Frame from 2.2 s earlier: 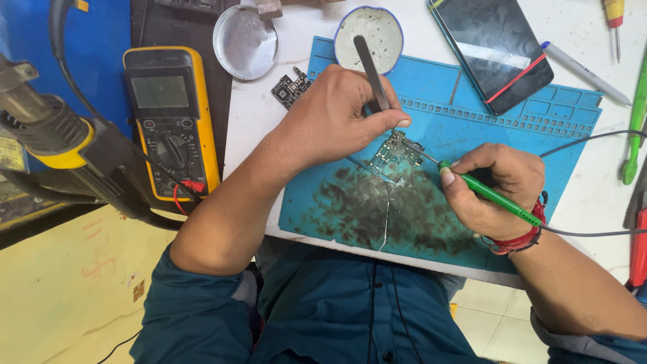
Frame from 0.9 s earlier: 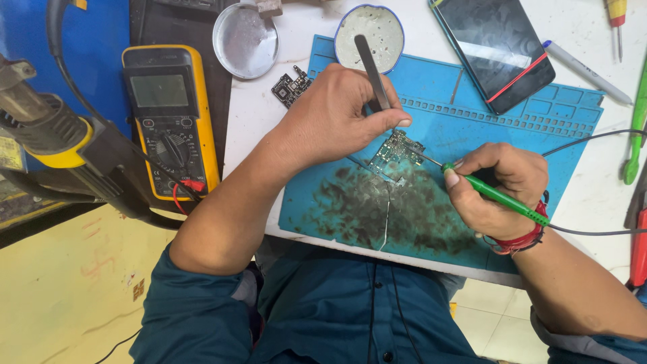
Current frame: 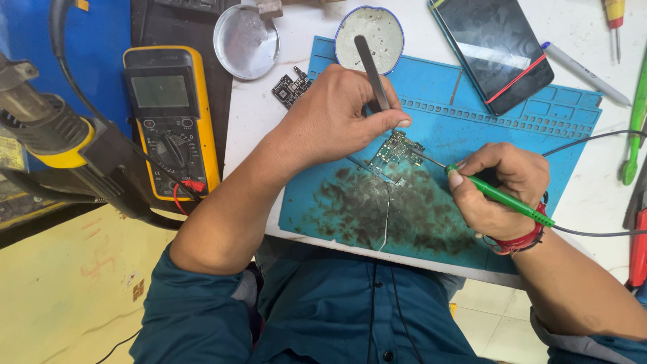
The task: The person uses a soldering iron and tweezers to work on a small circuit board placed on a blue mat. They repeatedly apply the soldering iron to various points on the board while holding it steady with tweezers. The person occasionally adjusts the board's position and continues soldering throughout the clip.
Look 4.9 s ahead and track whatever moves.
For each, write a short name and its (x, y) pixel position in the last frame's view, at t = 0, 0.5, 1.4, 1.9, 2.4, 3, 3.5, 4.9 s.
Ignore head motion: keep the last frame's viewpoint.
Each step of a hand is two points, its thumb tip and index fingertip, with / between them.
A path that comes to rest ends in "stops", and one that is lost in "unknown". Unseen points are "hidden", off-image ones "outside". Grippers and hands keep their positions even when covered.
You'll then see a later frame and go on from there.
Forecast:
green soldering iron: (494, 193) (494, 194) (492, 197) (491, 198) (491, 197) (491, 197) (490, 198) (437, 183)
left hand: (406, 119)/(397, 115) (406, 120)/(397, 116) (407, 120)/(396, 115) (406, 120)/(396, 115) (407, 120)/(396, 115) (406, 120)/(396, 115) (406, 120)/(396, 115) outside
right hand: (457, 171)/(468, 171) (456, 172)/(468, 173) (454, 174)/(465, 177) (452, 175)/(465, 177) (452, 175)/(465, 177) (452, 176)/(465, 177) (451, 176)/(464, 180) (397, 187)/(413, 142)

